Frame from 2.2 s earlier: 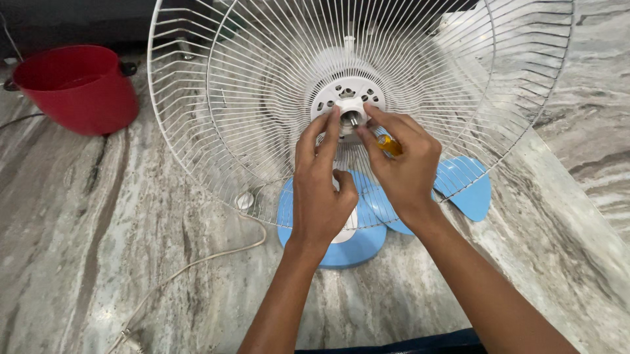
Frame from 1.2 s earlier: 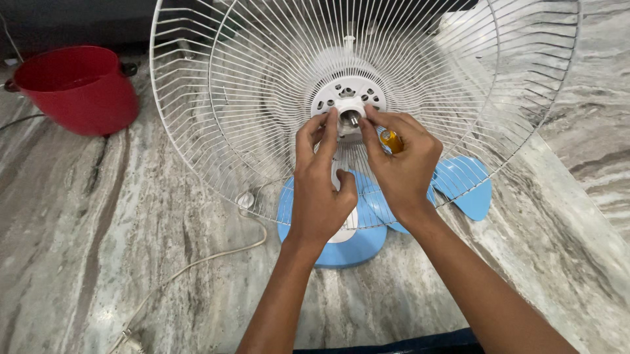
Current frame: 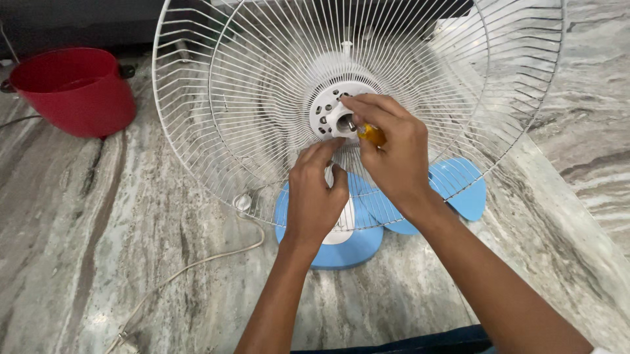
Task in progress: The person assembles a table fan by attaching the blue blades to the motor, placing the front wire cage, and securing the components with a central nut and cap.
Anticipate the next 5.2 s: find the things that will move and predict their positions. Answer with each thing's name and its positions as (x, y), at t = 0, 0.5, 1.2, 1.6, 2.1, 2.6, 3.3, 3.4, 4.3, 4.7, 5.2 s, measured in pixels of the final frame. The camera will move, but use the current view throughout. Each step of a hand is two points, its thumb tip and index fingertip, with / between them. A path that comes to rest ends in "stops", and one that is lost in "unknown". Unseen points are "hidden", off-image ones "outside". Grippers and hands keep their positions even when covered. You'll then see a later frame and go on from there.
white plastic lock nut: (345, 121) (346, 120) (345, 119) (349, 119) (347, 120) (346, 121) (350, 120) (349, 119) (351, 130) (316, 154) (328, 169)
yellow-handled screwdriver: (372, 135) (381, 143) (380, 139) (389, 132) (383, 137) (378, 135) (393, 142) (393, 138) (400, 155) (406, 161) (354, 118)
left hand: (336, 167)/(340, 138) (334, 153)/(323, 125) (339, 154)/(329, 122) (338, 149)/(333, 135) (345, 150)/(334, 130) (351, 153)/(340, 134) (353, 154)/(337, 110) (351, 154)/(336, 111) (338, 142)/(333, 119) (305, 148)/(319, 135) (347, 147)/(336, 118)
right hand: (361, 132)/(345, 99) (360, 126)/(361, 104) (359, 119)/(354, 98) (361, 114)/(364, 97) (360, 120)/(360, 98) (375, 127)/(352, 93) (362, 126)/(369, 113) (361, 123)/(368, 112) (362, 138)/(367, 131) (380, 145)/(387, 146) (351, 105)/(345, 91)

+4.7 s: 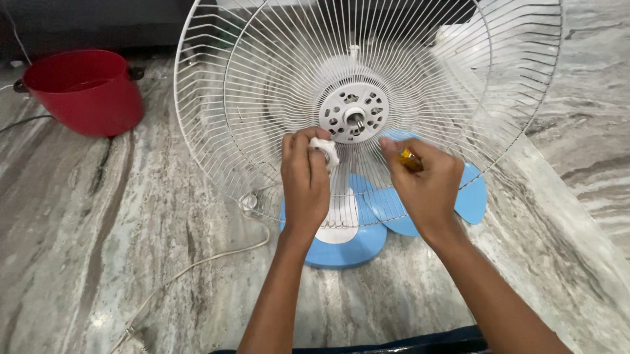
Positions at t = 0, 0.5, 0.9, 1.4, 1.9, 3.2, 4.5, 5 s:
white plastic lock nut: (324, 152) (336, 166) (334, 165) (330, 164) (327, 162) (368, 135) (349, 121) (352, 119)
yellow-handled screwdriver: (411, 160) (362, 118) (373, 122) (378, 120) (381, 119) (389, 163) (361, 142) (365, 136)
left hand: (314, 147)/(327, 134) (355, 145)/(345, 117) (356, 129)/(358, 117) (360, 130)/(362, 116) (344, 147)/(340, 120) (349, 141)/(356, 97) (355, 153)/(341, 89) (356, 154)/(342, 91)
right hand: (386, 144)/(392, 145) (359, 105)/(354, 91) (359, 134)/(354, 83) (362, 132)/(357, 83) (359, 132)/(359, 79) (377, 163)/(374, 119) (362, 133)/(344, 107) (335, 136)/(366, 99)

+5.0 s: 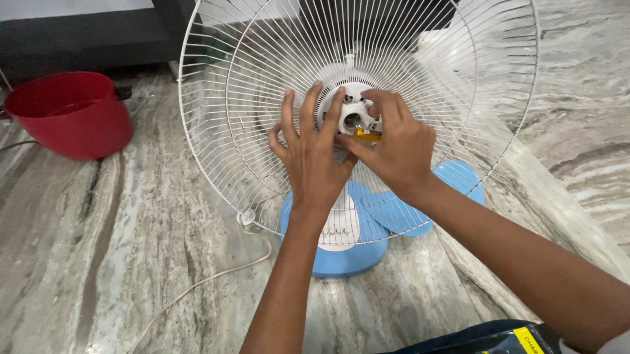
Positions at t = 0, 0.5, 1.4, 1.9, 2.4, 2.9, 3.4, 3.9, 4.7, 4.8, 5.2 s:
yellow-handled screwdriver: (368, 136) (372, 150) (380, 148) (381, 154) (380, 149) (380, 149) (384, 142) (386, 154) (373, 167) (378, 167) (370, 156)
right hand: (339, 138)/(368, 100) (348, 146)/(363, 104) (353, 149)/(367, 137) (355, 148)/(366, 106) (355, 147)/(364, 103) (355, 148)/(361, 104) (366, 142)/(368, 94) (377, 146)/(370, 103) (364, 161)/(368, 110) (366, 165)/(355, 139) (364, 153)/(363, 100)

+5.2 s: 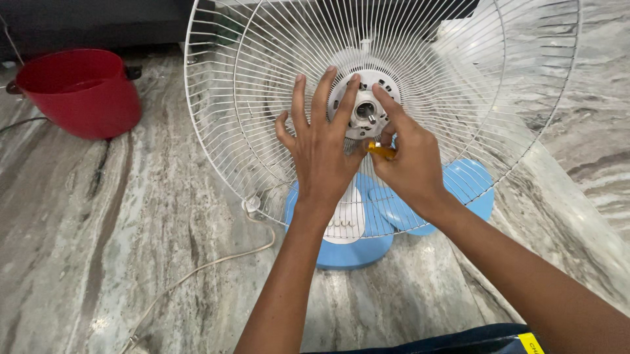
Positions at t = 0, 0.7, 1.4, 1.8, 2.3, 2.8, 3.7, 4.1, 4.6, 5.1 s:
yellow-handled screwdriver: (382, 150) (375, 160) (380, 135) (384, 131) (380, 137) (381, 145) (372, 146) (372, 145) (377, 147) (390, 170)
left hand: (371, 146)/(358, 82) (369, 143)/(357, 83) (359, 139)/(346, 85) (363, 142)/(347, 84) (360, 137)/(350, 83) (361, 136)/(349, 84) (341, 125)/(344, 85) (356, 136)/(347, 87) (361, 137)/(350, 84) (365, 140)/(348, 88)
right hand: (375, 147)/(377, 91) (375, 160)/(383, 109) (355, 127)/(382, 96) (366, 134)/(388, 93) (358, 124)/(376, 95) (358, 130)/(391, 85) (348, 124)/(373, 107) (348, 134)/(367, 88) (355, 125)/(371, 98) (363, 149)/(382, 122)

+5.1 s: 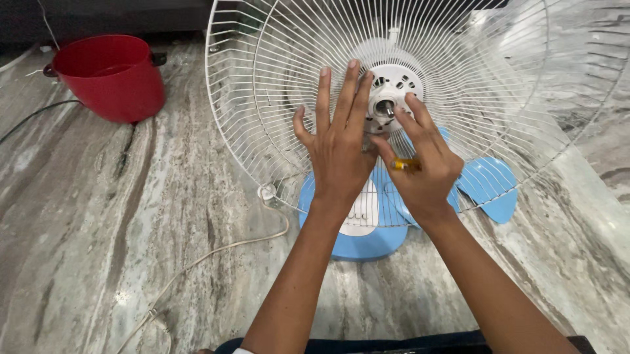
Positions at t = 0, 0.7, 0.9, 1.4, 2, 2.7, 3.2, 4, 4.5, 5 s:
yellow-handled screwdriver: (406, 164) (511, 208) (468, 214) (515, 215) outside (479, 246) (422, 252) (444, 250) (429, 238) (416, 177)
blue three-blade fan propeller: (457, 178) (457, 178) (459, 166) (505, 174) outside (407, 141) (336, 195) (390, 134) (392, 132) (402, 127)
left hand: (382, 132)/(368, 77) (403, 137)/(391, 118) (410, 141)/(397, 120) (377, 152)/(365, 131) (316, 199)/(305, 183) (311, 215)/(323, 177) (340, 200)/(336, 187) (391, 138)/(372, 124) (393, 137)/(378, 125) (402, 131)/(387, 118)
right hand: (379, 141)/(400, 114) (498, 190)/(494, 212) (448, 205)/(450, 219) (495, 205)/(498, 208) outside (454, 233)/(452, 244) (402, 243)/(399, 243) (428, 234)/(421, 235) (413, 229)/(409, 222) (394, 175)/(406, 163)

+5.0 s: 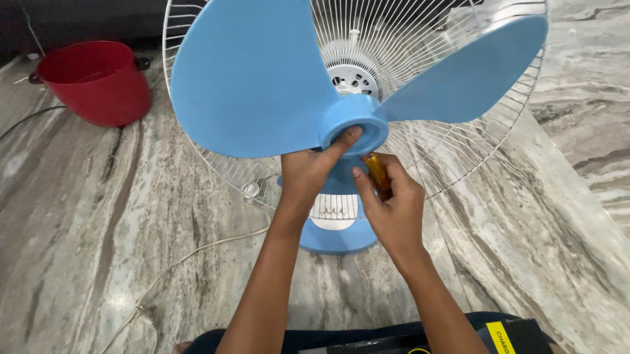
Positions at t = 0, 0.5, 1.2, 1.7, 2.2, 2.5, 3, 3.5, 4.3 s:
yellow-handled screwdriver: (377, 173) (400, 181) (403, 179) (400, 184) (402, 184) (435, 181) (410, 182) (415, 177) hidden
blue three-blade fan propeller: (353, 128) (348, 122) (351, 113) (354, 112) (354, 113) (351, 112) (345, 104) (354, 112) (358, 97)
left hand: (357, 131)/(345, 119) (353, 121)/(342, 113) (348, 120)/(321, 109) (358, 124)/(354, 109) (359, 122)/(354, 117) (352, 122)/(351, 116) (351, 115)/(343, 112) (318, 157)/(322, 134) (175, 193)/(179, 188)
right hand: (357, 172)/(368, 160) (381, 172)/(390, 175) (378, 168)/(389, 176) (380, 167)/(393, 168) (380, 169)/(394, 172) (407, 161)/(410, 166) (389, 174)/(395, 174) (389, 173)/(409, 166) (208, 224)/(215, 209)

